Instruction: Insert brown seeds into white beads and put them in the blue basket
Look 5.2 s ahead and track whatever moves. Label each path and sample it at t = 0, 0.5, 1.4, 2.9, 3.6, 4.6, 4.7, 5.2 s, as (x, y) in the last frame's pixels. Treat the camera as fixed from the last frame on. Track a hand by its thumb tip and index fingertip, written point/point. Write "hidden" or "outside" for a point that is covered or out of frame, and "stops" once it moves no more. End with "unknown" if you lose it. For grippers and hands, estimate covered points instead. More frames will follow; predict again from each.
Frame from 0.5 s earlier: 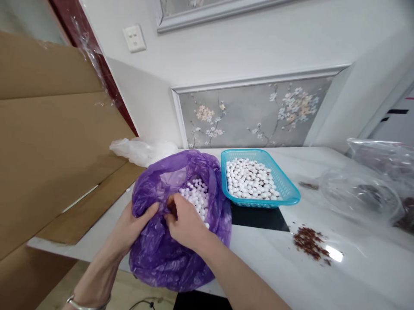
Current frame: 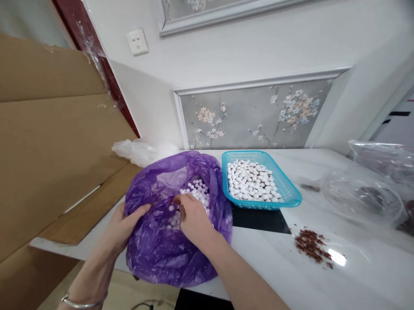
purple plastic bag of white beads: (179, 218) (179, 218) (163, 226) stops
small brown seed: hidden hidden hidden hidden hidden (279, 256) (275, 256) (270, 253)
left hand: (152, 203)/(151, 201) (152, 207)/(153, 199) (120, 210)/(95, 189) (204, 238)/(216, 240) (269, 241)/(266, 234) (269, 248)/(264, 240) (268, 248)/(264, 239) (266, 245)/(267, 244)
right hand: (182, 209)/(171, 201) (185, 210)/(175, 207) (186, 217)/(180, 220) (273, 283)/(255, 275) (343, 256)/(329, 253) (281, 255)/(281, 258) (278, 256)/(275, 256) (270, 254)/(270, 258)

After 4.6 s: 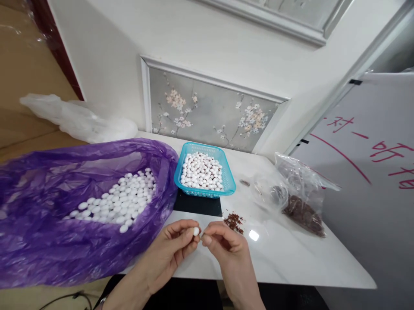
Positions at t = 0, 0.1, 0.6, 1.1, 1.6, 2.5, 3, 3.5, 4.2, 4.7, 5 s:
white bead: (196, 231) (195, 230) (194, 229) (194, 226) (192, 226) (194, 216) hidden hidden hidden hidden hidden
white bead: hidden hidden hidden hidden hidden hidden hidden (123, 229) (192, 225) (190, 227) (191, 229)
small brown seed: (202, 237) (199, 237) (195, 235) (195, 232) hidden hidden hidden hidden hidden hidden hidden
small brown seed: hidden hidden hidden hidden hidden hidden hidden hidden (222, 232) (196, 230) (196, 232)
left hand: (196, 231)/(195, 225) (195, 231)/(195, 224) (195, 228)/(196, 228) (195, 226)/(193, 225) (193, 227)/(191, 225) (198, 215)/(198, 219) (208, 180)/(199, 165) (121, 231)/(130, 225) (194, 229)/(193, 220) (190, 224)/(193, 230) (191, 223)/(194, 232)
right hand: (203, 236)/(203, 238) (201, 237)/(199, 237) (195, 236)/(195, 239) (197, 231)/(197, 234) (195, 230)/(195, 234) (240, 236)/(233, 233) (236, 234)/(230, 235) (243, 234)/(240, 230) (225, 238)/(221, 235) (198, 230)/(196, 236) (200, 232)/(197, 240)

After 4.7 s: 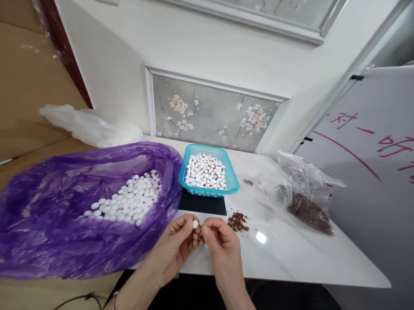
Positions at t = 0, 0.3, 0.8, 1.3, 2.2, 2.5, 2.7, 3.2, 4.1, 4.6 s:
small brown seed: hidden hidden hidden hidden hidden hidden hidden hidden (214, 231) (202, 232)
left hand: (195, 220)/(198, 227) (196, 220)/(199, 229) (197, 221)/(195, 236) (200, 221)/(201, 234) (207, 230)/(204, 227) (207, 199)/(211, 200) (213, 182)/(210, 170) (148, 193)/(155, 190) (197, 218)/(199, 217) (199, 224)/(200, 222)
right hand: (203, 226)/(201, 232) (204, 228)/(202, 236) (203, 228)/(202, 236) (203, 226)/(209, 215) (250, 227)/(244, 225) (241, 230)/(235, 229) (242, 229)/(237, 231) (249, 230)/(245, 223) (217, 229)/(208, 229) (203, 232)/(202, 233)

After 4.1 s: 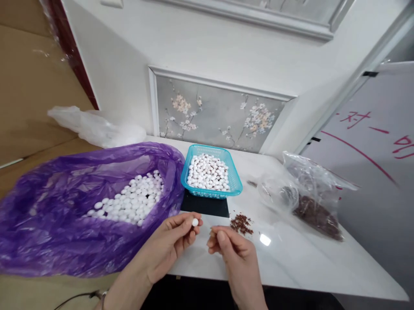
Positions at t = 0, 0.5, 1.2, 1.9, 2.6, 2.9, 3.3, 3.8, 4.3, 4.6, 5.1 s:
white bead: (195, 222) (199, 227) (199, 230) (202, 232) (205, 223) hidden hidden hidden hidden hidden hidden
white bead: hidden hidden hidden hidden hidden hidden hidden hidden (166, 203) (196, 235) (198, 234)
small brown seed: (215, 233) (203, 234) (201, 234) hidden hidden hidden hidden hidden hidden hidden hidden
small brown seed: hidden hidden hidden hidden hidden hidden hidden hidden (215, 237) (202, 239) (202, 238)
left hand: (198, 220)/(200, 218) (200, 226)/(201, 224) (200, 228)/(200, 229) (204, 233)/(206, 234) (206, 225)/(205, 219) (216, 176)/(208, 164) (167, 191)/(172, 186) (148, 205)/(157, 208) (168, 208)/(170, 204) (199, 230)/(202, 237) (200, 232)/(201, 233)
right hand: (219, 231)/(210, 230) (204, 234)/(203, 234) (202, 233)/(201, 239) (202, 231)/(208, 229) (260, 229)/(254, 227) (254, 230)/(249, 232) (262, 231)/(259, 230) (249, 231)/(245, 231) (220, 236)/(217, 238) (206, 239)/(205, 250) (207, 239)/(204, 249)

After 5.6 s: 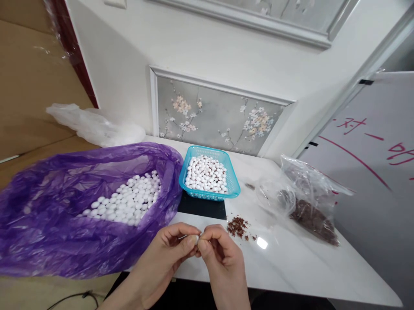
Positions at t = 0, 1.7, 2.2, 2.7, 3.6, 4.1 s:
white bead: hidden hidden hidden (184, 225) (195, 235) (195, 237)
small brown seed: hidden hidden hidden (212, 241) (198, 239) (198, 239)
left hand: (200, 237)/(200, 237) (202, 183)/(195, 162) (141, 207)/(148, 203) (186, 225)/(186, 223) (197, 234)/(197, 234) (199, 239)/(199, 239)
right hand: (201, 239)/(200, 249) (263, 237)/(261, 237) (227, 240)/(226, 238) (211, 242)/(213, 242) (205, 242)/(199, 248) (199, 239)/(199, 245)

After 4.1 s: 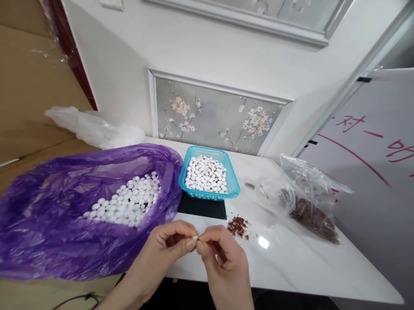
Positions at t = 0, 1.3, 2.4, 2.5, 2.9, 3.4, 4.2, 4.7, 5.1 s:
white bead: (195, 238) (198, 230) (203, 226) (201, 222) (208, 195) hidden hidden hidden hidden
white bead: hidden hidden hidden hidden hidden hidden (168, 221) (189, 237) (193, 240)
left hand: (199, 240)/(198, 239) (202, 233)/(202, 226) (206, 228)/(203, 221) (204, 224)/(202, 216) (208, 196)/(211, 190) (145, 193)/(151, 188) (171, 225)/(171, 218) (189, 242)/(193, 231) (195, 246)/(197, 238)
right hand: (199, 240)/(199, 245) (249, 235)/(247, 232) (255, 237)/(249, 238) (255, 236)/(249, 238) (246, 237)/(244, 237) (219, 243)/(212, 244) (205, 242)/(204, 243) (205, 246)/(202, 250) (204, 248)/(204, 252)

